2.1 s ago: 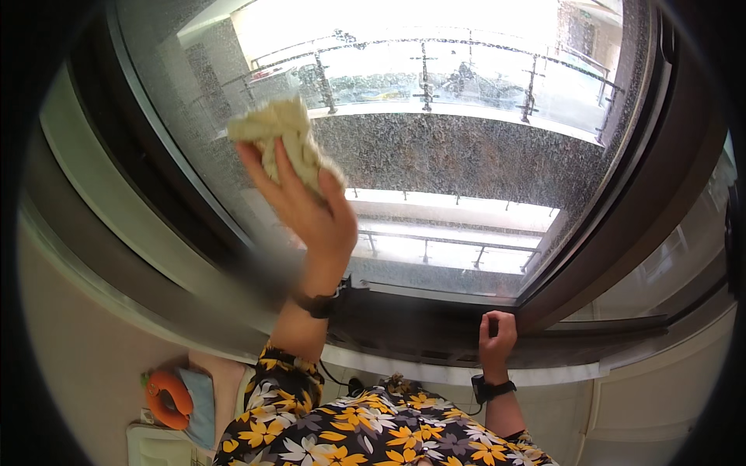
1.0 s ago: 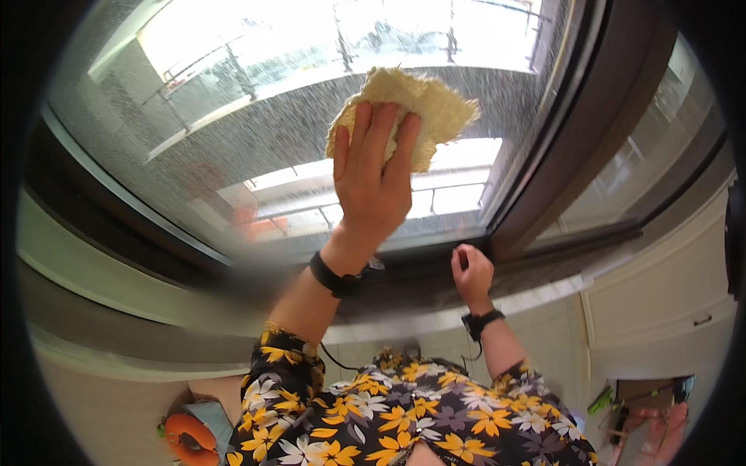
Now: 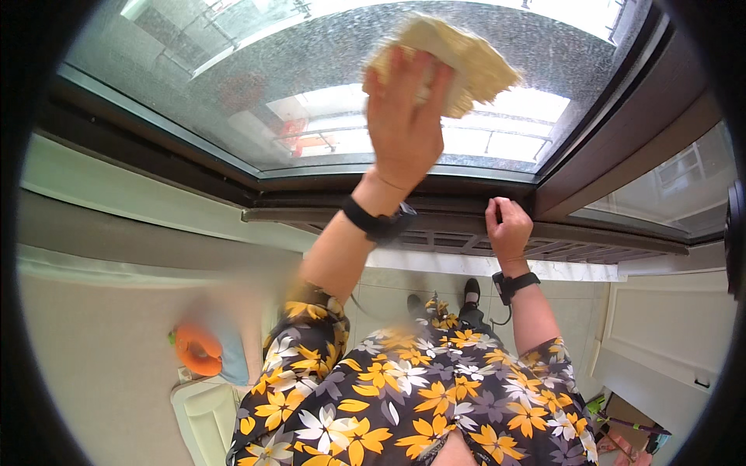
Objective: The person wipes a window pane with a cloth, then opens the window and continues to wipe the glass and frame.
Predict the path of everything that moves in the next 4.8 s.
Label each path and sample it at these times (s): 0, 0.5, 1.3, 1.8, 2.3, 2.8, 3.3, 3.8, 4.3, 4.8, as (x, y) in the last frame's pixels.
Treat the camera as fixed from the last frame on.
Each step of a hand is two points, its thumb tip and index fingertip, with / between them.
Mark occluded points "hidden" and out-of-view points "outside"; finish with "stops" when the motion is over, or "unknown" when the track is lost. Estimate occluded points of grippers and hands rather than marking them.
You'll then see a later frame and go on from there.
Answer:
pale yellow cleaning cloth: (443, 65) (580, 72) (567, 91) outside (541, 151) (588, 82) (437, 22) (468, 82) (312, 85) (229, 99)
left hand: (429, 98)/(447, 66) (564, 103)/(595, 79) (558, 127)/(583, 103) unknown
right hand: (492, 200)/(495, 203) (476, 212)/(482, 214) (467, 220)/(469, 212) (469, 221)/(476, 219) (471, 219)/(478, 214) (470, 221)/(481, 206) (480, 212)/(483, 209) stops

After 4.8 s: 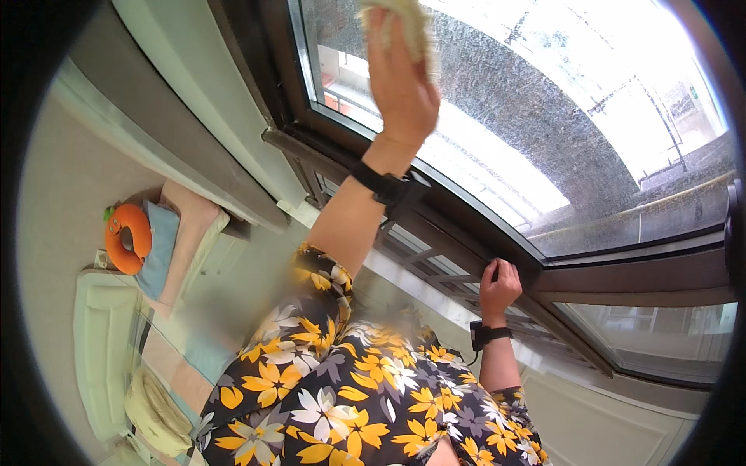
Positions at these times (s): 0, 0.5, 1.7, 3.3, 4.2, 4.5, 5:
pale yellow cleaning cloth: (402, 26) (434, 71) (296, 63) (294, 103) (288, 83) (333, 42) (305, 105)
left hand: (423, 57)/(398, 15) (454, 107)/(429, 66) (313, 75)/(293, 53) (298, 101)/(288, 85) (292, 78)/(277, 62) (343, 50)/(314, 23) (310, 98)/(296, 84)

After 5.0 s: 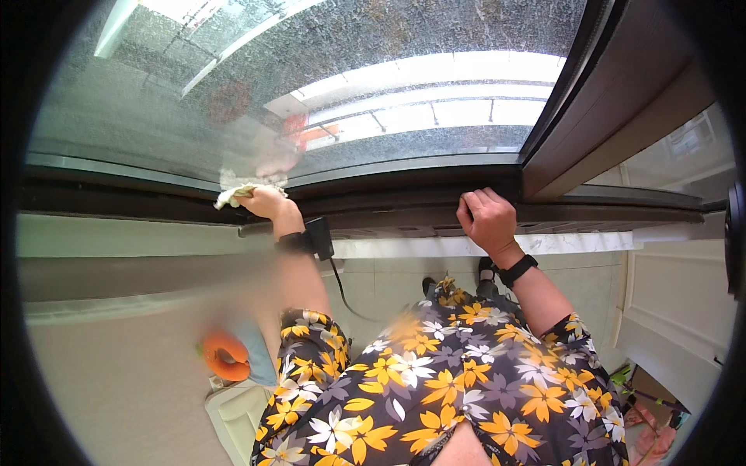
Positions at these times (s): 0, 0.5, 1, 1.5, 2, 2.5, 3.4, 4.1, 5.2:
pale yellow cleaning cloth: (247, 193) (238, 176) (273, 169) (246, 187) (239, 184) (274, 154) (202, 158) (204, 152) (248, 115)
left hand: (244, 187)/(229, 185) (255, 172)/(226, 175) (296, 171)/(254, 171) (254, 181)/(235, 176) (261, 182)/(236, 175) (308, 165)/(265, 156) (232, 155)/(188, 160) (238, 151)/(192, 154) (300, 121)/(251, 113)

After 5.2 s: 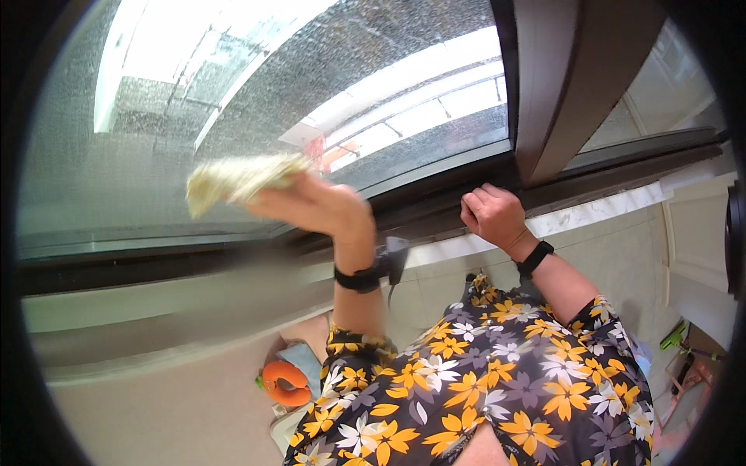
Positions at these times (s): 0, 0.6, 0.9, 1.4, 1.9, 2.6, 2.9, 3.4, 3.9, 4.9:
pale yellow cleaning cloth: (245, 177) (242, 189) (412, 105) (257, 81) (484, 112) (419, 168) (475, 151) (384, 183) (470, 96) (375, 167)
left hand: (291, 171)/(247, 173) (270, 180)/(224, 194) (421, 142)/(421, 103) (305, 116)/(243, 81) (482, 143)/(501, 119) (418, 190)/(433, 172) (469, 175)/(483, 154) (384, 202)/(400, 183) (462, 128)/(487, 98) (370, 184)/(382, 164)

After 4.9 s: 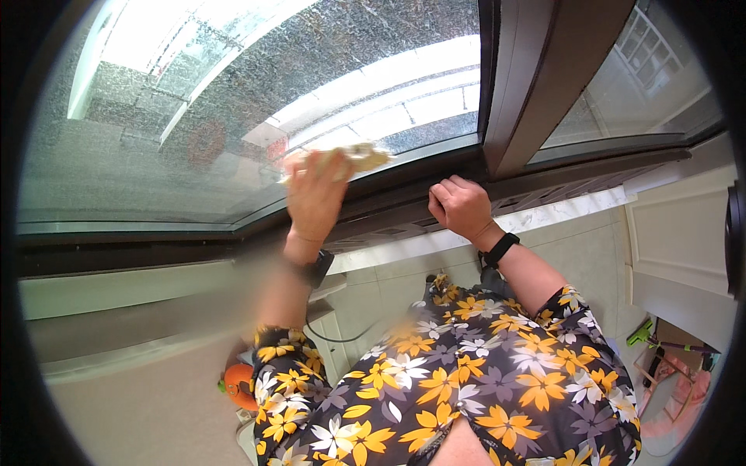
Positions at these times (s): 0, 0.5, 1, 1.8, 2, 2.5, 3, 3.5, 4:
pale yellow cleaning cloth: (340, 161) (361, 144) (256, 212) (283, 201) (254, 217) (280, 204) (211, 218) (224, 218) (288, 197)
left hand: (335, 178)/(348, 159) (391, 160)/(350, 141) (277, 203)/(251, 206) (294, 192)/(288, 191) (259, 210)/(256, 211) (289, 193)/(294, 191) (215, 205)/(209, 209) (233, 206)/(223, 208) (304, 186)/(305, 183)
right hand: (434, 193)/(441, 198) (438, 192)/(443, 195) (440, 189)/(443, 191) (456, 181)/(459, 182) (457, 180)/(458, 182) (463, 176)/(465, 177) (467, 174)/(468, 175) (472, 173)/(474, 173) (475, 170)/(477, 171)

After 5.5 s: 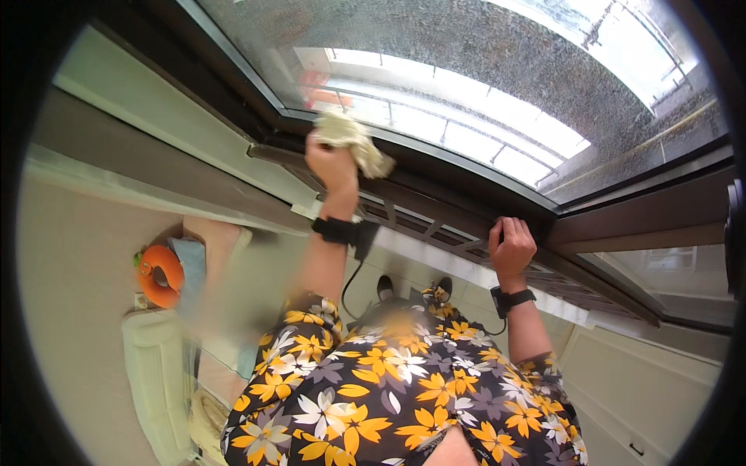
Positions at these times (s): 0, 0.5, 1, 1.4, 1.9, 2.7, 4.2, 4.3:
pale yellow cleaning cloth: (352, 140) (296, 132) (432, 170) (458, 194) (443, 170) (474, 192) (548, 236) (510, 216)
left hand: (344, 128)/(327, 124) (309, 125)/(292, 121) (450, 177)/(431, 162) (461, 201)/(466, 190) (389, 160)/(386, 148) (400, 161)/(398, 148) (438, 167)/(438, 154) (439, 167)/(440, 154)
right hand: (501, 220)/(501, 223) (496, 225)/(497, 228) (495, 220)/(496, 223) (459, 219)/(471, 192) (395, 182)/(393, 159) (478, 195)/(478, 192) (529, 231)/(531, 228) (488, 213)/(490, 210)

